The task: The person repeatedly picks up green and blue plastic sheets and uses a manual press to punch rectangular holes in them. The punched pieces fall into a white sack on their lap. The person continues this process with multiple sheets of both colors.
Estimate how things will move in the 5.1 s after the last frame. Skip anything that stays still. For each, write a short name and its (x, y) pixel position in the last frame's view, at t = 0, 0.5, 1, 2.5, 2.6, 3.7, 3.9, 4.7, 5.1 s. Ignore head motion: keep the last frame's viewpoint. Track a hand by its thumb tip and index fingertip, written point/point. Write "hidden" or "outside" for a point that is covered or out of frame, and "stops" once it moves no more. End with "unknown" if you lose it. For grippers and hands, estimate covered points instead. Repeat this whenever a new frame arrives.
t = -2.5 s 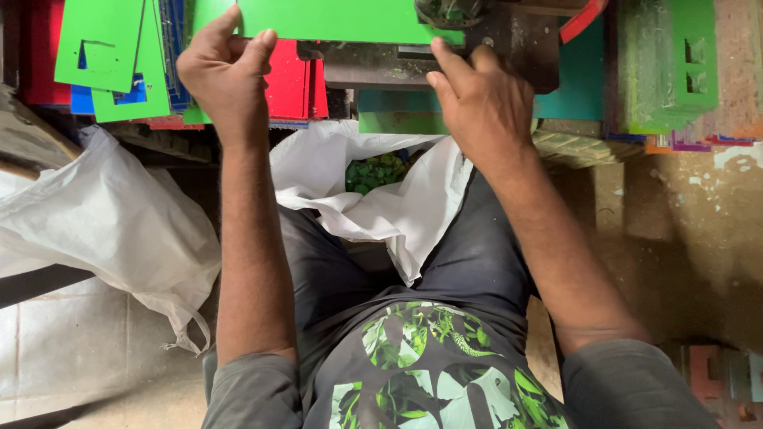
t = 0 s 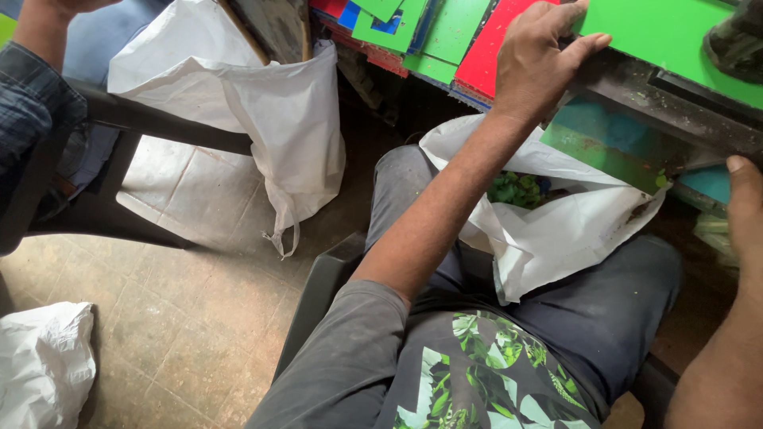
green plastic sheet: (674, 36) (697, 67) (694, 66) outside outside hidden hidden hidden outside
green plastic sheet: (381, 6) (381, 6) (381, 6) (381, 6) (381, 6) (381, 6) outside (626, 74) (526, 102)
left hand: (600, 37)/(583, 5) (580, 41)/(549, 34) (568, 27)/(559, 12) (583, 154)/(584, 148) (598, 165)/(605, 150) outside outside (520, 143)/(521, 137) (450, 56)/(457, 69)
right hand: (732, 168)/(743, 168) (705, 174)/(752, 128) (721, 145)/(750, 122) (645, 289)/(704, 276) (671, 295)/(739, 293) unknown

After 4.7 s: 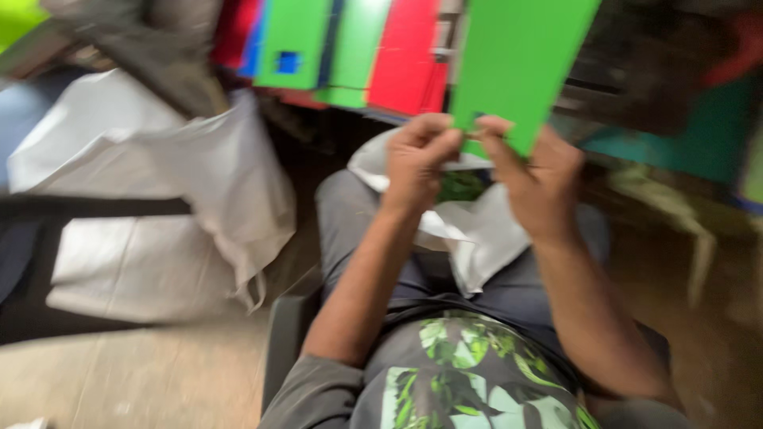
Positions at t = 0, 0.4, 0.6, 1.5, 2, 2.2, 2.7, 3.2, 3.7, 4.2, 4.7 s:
green plastic sheet: (522, 54) (440, 99) (433, 68) (458, 26) (464, 24) (519, 39) (536, 48) stops
left hand: (455, 134)/(454, 128) (369, 73)/(379, 83) (361, 57)/(368, 67) (393, 16)/(395, 36) (379, 29)/(375, 18) (421, 50)/(416, 28) (447, 65)/(441, 35) stops
right hand: (490, 138)/(489, 125) (515, 156)/(506, 150) (541, 113)/(556, 80) (529, 109)/(549, 69) (538, 114)/(564, 75) (583, 124)/(613, 82) (600, 140)/(632, 92) (595, 139)/(635, 91) (596, 139)/(638, 89) stops

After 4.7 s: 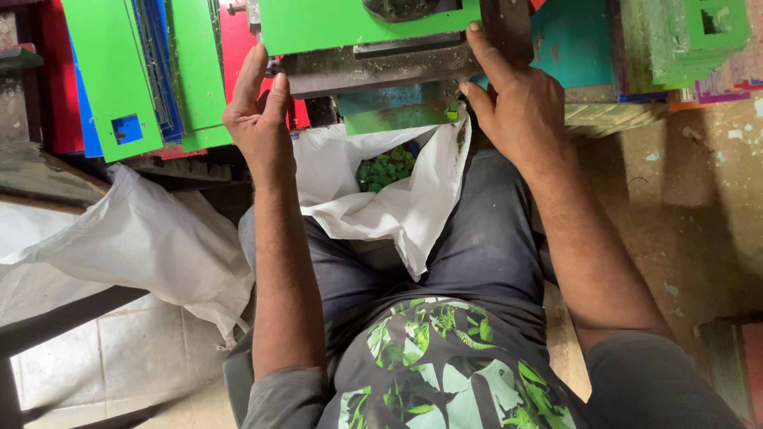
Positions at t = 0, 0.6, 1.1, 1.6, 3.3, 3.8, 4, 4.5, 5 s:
green plastic sheet: (367, 21) (368, 20) (359, 22) (363, 15) (159, 42) hidden hidden hidden hidden
green plastic sheet: (110, 66) (110, 66) (110, 66) (110, 66) (110, 66) (110, 66) (110, 66) (145, 56) (141, 19)
left hand: (283, 78)/(260, 46) (275, 69)/(258, 39) (276, 49)/(278, 55) (282, 43)/(289, 53) (254, 117)/(216, 97) (307, 106)/(292, 84) (307, 107)/(296, 85) (308, 118)/(312, 111) (236, 136)/(273, 121)
right hand: (463, 88)/(473, 24) (464, 87)/(475, 22) (466, 44)/(458, 9) (472, 35)/(454, 11) (186, 94)/(180, 26) (126, 33)/(122, 2) unknown

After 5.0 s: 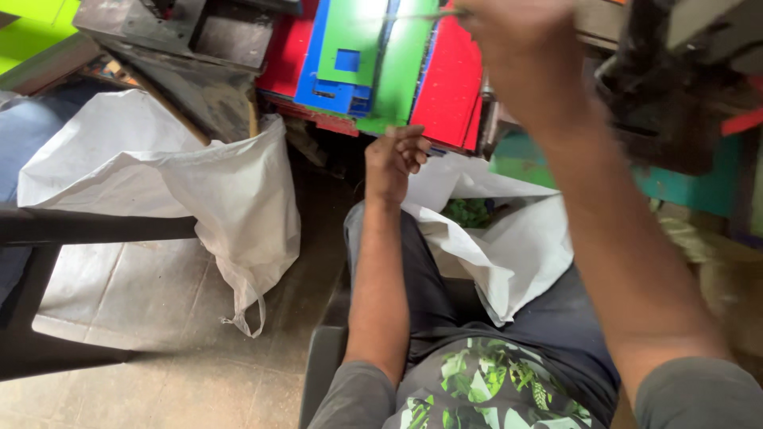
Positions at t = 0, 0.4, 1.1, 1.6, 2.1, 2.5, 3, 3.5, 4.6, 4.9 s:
green plastic sheet: (429, 15) (499, 161) (473, 63) (483, 53) (546, 69) (543, 71) (552, 77) (561, 87) (552, 89) (551, 92)
left hand: (385, 127)/(417, 127) (367, 124)/(391, 129) (387, 57)/(390, 60) (406, 57)/(392, 30) (474, 80)/(465, 55) (475, 78)/(465, 54) (478, 80)/(470, 53) (486, 80)/(471, 53) (480, 78)/(469, 54) (479, 77)/(467, 52)
right hand: (473, 32)/(469, 26) (588, 198)/(580, 180) (547, 134)/(561, 99) (547, 137)/(562, 101) (614, 153)/(631, 118) (611, 155)/(628, 118) (612, 159)/(629, 125) (620, 159)/(640, 120) (617, 166)/(639, 128) (616, 166)/(637, 126)

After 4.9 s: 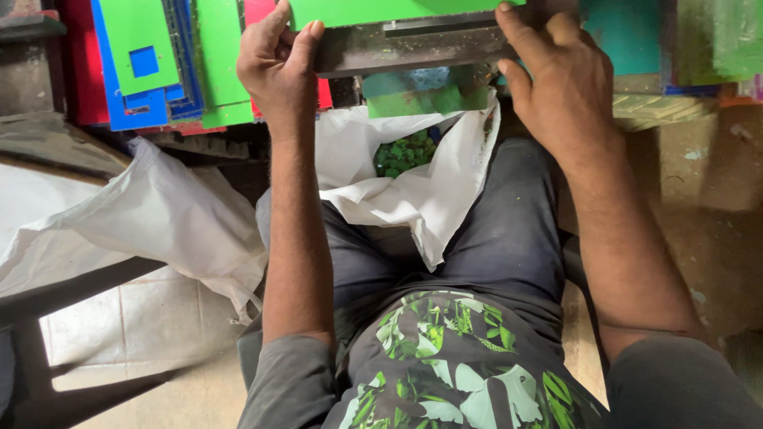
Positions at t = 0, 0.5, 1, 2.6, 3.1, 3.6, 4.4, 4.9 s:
green plastic sheet: (403, 10) (406, 9) (404, 6) (574, 44) hidden hidden outside outside
green plastic sheet: (137, 36) (137, 36) (137, 36) (137, 36) (137, 36) (148, 45) (283, 81) (275, 17)
left hand: (317, 26)/(288, 3) (321, 24)/(292, 1) (302, 11)/outside (363, 127)/(352, 93) (103, 89)/(90, 90) (142, 77)/(121, 83) (240, 131)/(269, 121) (193, 42)/(207, 50)
right hand: (507, 70)/(506, 16) (511, 69)/(511, 14) (509, 50)/(512, 3) (578, 144)/(637, 100) unknown

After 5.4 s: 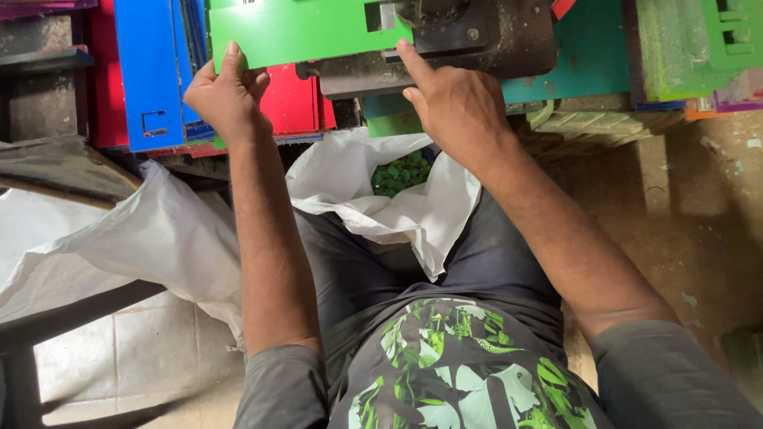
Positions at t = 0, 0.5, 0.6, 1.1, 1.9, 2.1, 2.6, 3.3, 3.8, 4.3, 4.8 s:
green plastic sheet: (310, 30) (307, 34) (309, 34) (318, 28) (406, 24) (410, 20) (388, 17) (390, 7) (385, 12) (376, 31) (386, 41)
left hand: (228, 45)/(242, 53) (227, 69)/(211, 58) (229, 68)/(213, 57) (234, 64)/(216, 51) (316, 54)/(302, 46) (315, 52)/(303, 46) (321, 59)/(305, 51) (325, 54)/(305, 41) (311, 53)/(296, 45) (310, 58)/(289, 50) (309, 57)/(295, 59)
right hand: (406, 98)/(406, 43) (410, 98)/(407, 43) (411, 99)/(408, 43) (423, 98)/(417, 39) (500, 93)/(499, 36) (502, 91)/(504, 31) (495, 94)/(497, 31) (518, 85)/(525, 35) (516, 89)/(523, 48) (480, 103)/(485, 36) (484, 100)/(489, 35)

